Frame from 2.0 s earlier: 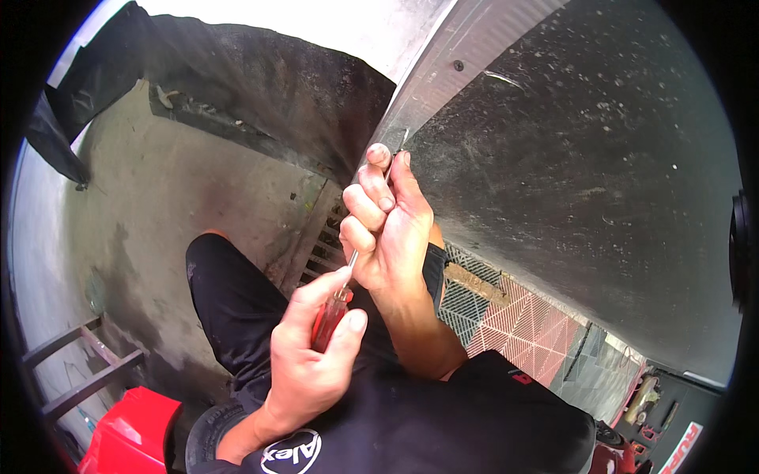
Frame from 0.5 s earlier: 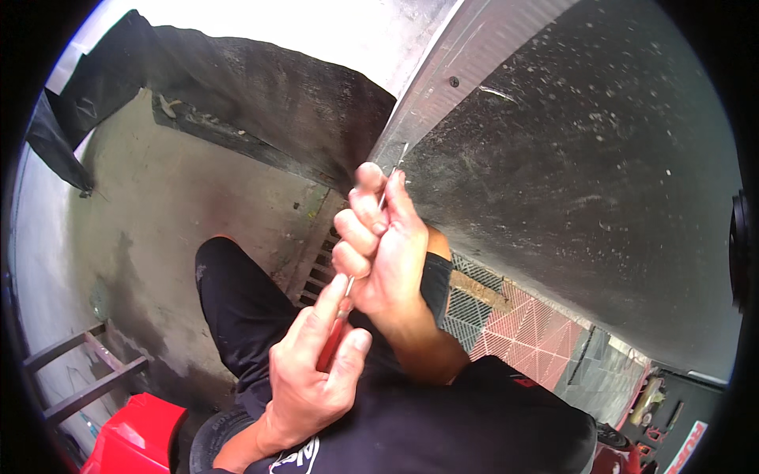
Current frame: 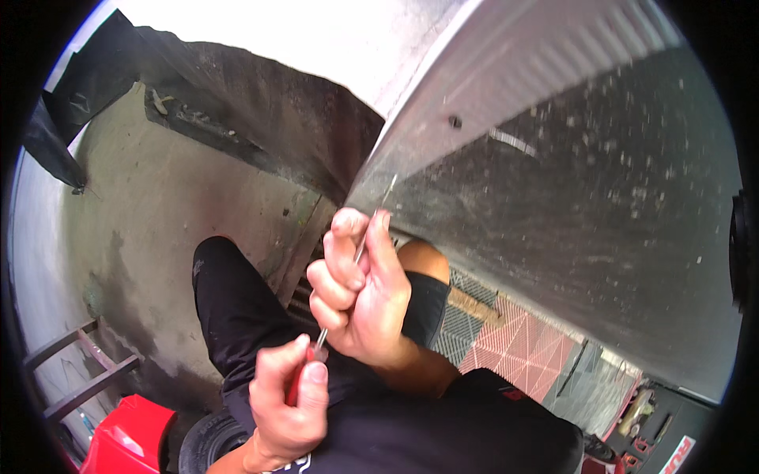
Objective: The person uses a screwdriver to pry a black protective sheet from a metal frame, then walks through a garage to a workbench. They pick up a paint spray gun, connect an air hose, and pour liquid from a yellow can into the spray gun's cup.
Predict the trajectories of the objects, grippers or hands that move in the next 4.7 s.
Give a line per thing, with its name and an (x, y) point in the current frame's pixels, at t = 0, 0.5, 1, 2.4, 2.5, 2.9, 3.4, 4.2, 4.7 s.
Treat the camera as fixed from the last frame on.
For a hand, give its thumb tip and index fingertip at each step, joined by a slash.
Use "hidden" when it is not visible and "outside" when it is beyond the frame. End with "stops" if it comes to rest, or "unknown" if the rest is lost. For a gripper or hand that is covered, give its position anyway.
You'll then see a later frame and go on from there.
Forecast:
red-handled screwdriver: (324, 335) (337, 315) (332, 321) (340, 317) (344, 315) (333, 317) (339, 300) (326, 306) (313, 304)
left hand: (318, 363)/(301, 334) (284, 324)/(333, 322) (347, 361)/(317, 314) (338, 355)/(325, 309) (346, 361)/(324, 309) (321, 354)/(320, 317) (297, 332)/(335, 310) (273, 323)/(320, 310) (302, 339)/(295, 303)
right hand: (394, 213)/(346, 227) (408, 187)/(369, 195) (410, 189)/(371, 201) (409, 191)/(371, 197) (417, 178)/(378, 187) (404, 189)/(361, 194) (417, 172)/(366, 165) (395, 187)/(356, 189) (385, 184)/(340, 183)

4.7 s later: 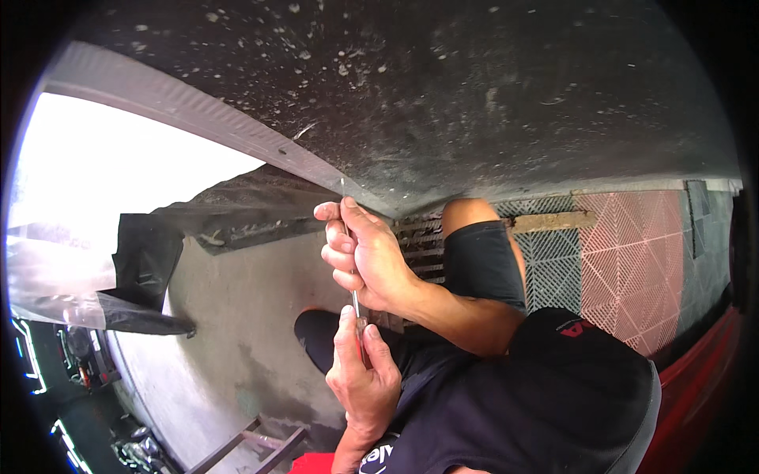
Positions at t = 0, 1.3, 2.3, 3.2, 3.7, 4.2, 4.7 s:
left hand: (371, 334)/(348, 310) (373, 337)/(353, 310) (379, 342)/(348, 306) (338, 345)/(364, 299) (369, 335)/(341, 303) (369, 344)/(361, 314) (336, 327)/(371, 297)
right hand: (348, 195)/(319, 217) (346, 210)/(314, 222) (348, 190)/(332, 198) (348, 192)/(325, 210) (350, 192)/(317, 212) (355, 196)/(318, 220) (350, 187)/(324, 204)

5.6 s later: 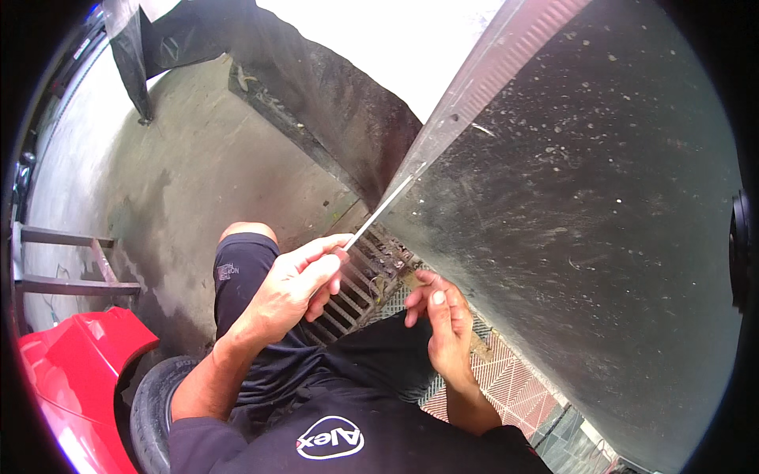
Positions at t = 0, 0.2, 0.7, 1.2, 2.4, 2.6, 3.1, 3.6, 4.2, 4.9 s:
left hand: (334, 259)/(349, 243) (345, 251)/(359, 249) (417, 181)/(436, 196) (413, 180)/(423, 196) (405, 179)/(420, 197) (396, 178)/(412, 199) (417, 182)/(424, 197) (420, 188)/(423, 203) (392, 184)/(403, 206) (400, 188)/(405, 206)
right hand: (436, 294)/(420, 273) (387, 311)/(395, 275) (308, 280)/(359, 279) (334, 272)/(343, 269) (310, 259)/(347, 261) (309, 256)/(342, 259) (323, 260)/(359, 265) (347, 280)/(328, 258) (324, 263)/(318, 260) (317, 256)/(342, 262)

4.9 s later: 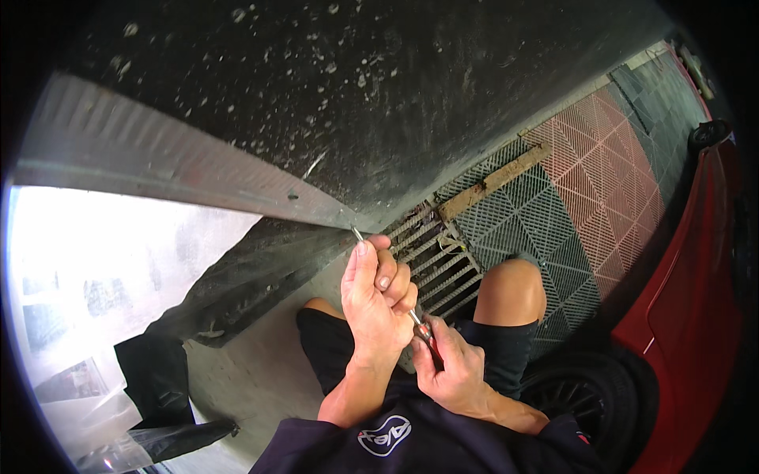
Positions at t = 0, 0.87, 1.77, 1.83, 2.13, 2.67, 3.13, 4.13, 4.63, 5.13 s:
red-handled screwdriver: (413, 315) (406, 317) (408, 301) (408, 303) (416, 300) (424, 290) (427, 286) (424, 273) (423, 280) (422, 274)
left hand: (360, 244)/(383, 242) (351, 245)/(374, 238) (357, 224)/(371, 219) (355, 221)/(370, 215) (363, 231)/(380, 219) (366, 213)/(381, 204) (369, 207)/(379, 197) (364, 314)/(377, 304) (283, 355)/(289, 345) (299, 343)/(308, 334)
right hand: (414, 341)/(426, 318) (416, 337)/(410, 334) (432, 323)/(419, 331) (420, 335)/(433, 312) (438, 318)/(420, 332) (452, 311)/(432, 327) (452, 305)/(438, 311) (457, 285)/(433, 304) (428, 309)/(443, 295) (446, 287)/(433, 299)

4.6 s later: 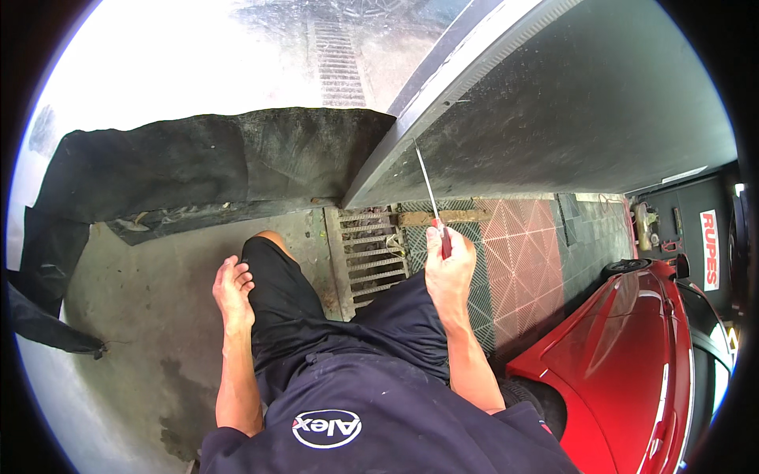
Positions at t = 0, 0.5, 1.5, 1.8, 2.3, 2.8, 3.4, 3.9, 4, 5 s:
left hand: (228, 260)/(235, 257) (263, 249)/(270, 247) (433, 181)/(445, 193) (437, 180)/(444, 192) (436, 177)/(444, 191) (431, 175)/(441, 184) (431, 169)/(440, 178) (430, 167)/(435, 180) (432, 168)/(438, 179) (427, 170)/(432, 173)
right hand: (434, 226)/(436, 230) (447, 218)/(429, 230) (451, 225)/(439, 230) (449, 229)/(439, 231) (449, 229)/(429, 244) (457, 225)/(437, 241) (457, 223)/(429, 234) (441, 227)/(434, 231) (443, 229)/(440, 231) (444, 225)/(424, 241)

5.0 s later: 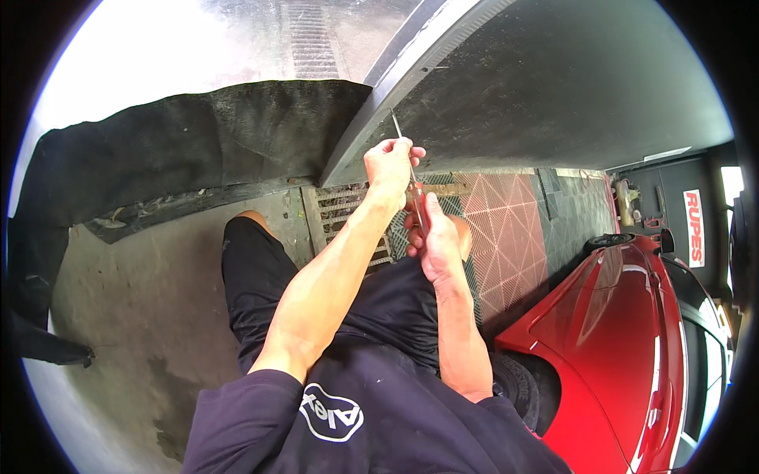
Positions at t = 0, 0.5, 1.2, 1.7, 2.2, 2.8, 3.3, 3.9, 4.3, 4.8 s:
red-handled screwdriver: (413, 180) (419, 181) (418, 182) (419, 179) (430, 178) (431, 171) (388, 227) (382, 256) (412, 225) (418, 144)
black protective sheet: (148, 150) (148, 150) (148, 150) (148, 150) (148, 150) (148, 150) (148, 150) (72, 197) (185, 136) (233, 113)
left hand: (410, 142)/(415, 145) (417, 140)/(419, 146) (412, 134)/(417, 143) (411, 129)/(416, 141) (403, 131)/(404, 141) (113, 344)/(117, 355) (113, 349)/(114, 366) (196, 250)/(199, 255) (366, 187)/(363, 196) (369, 144)/(361, 151)
right hand: (429, 197)/(409, 214) (421, 199)/(419, 209) (417, 203)/(421, 209) (442, 193)/(417, 212) (428, 190)/(425, 198) (451, 178)/(432, 192) (405, 227)/(414, 244) (386, 263)/(389, 266) (386, 228)/(381, 232) (390, 148)/(385, 147)

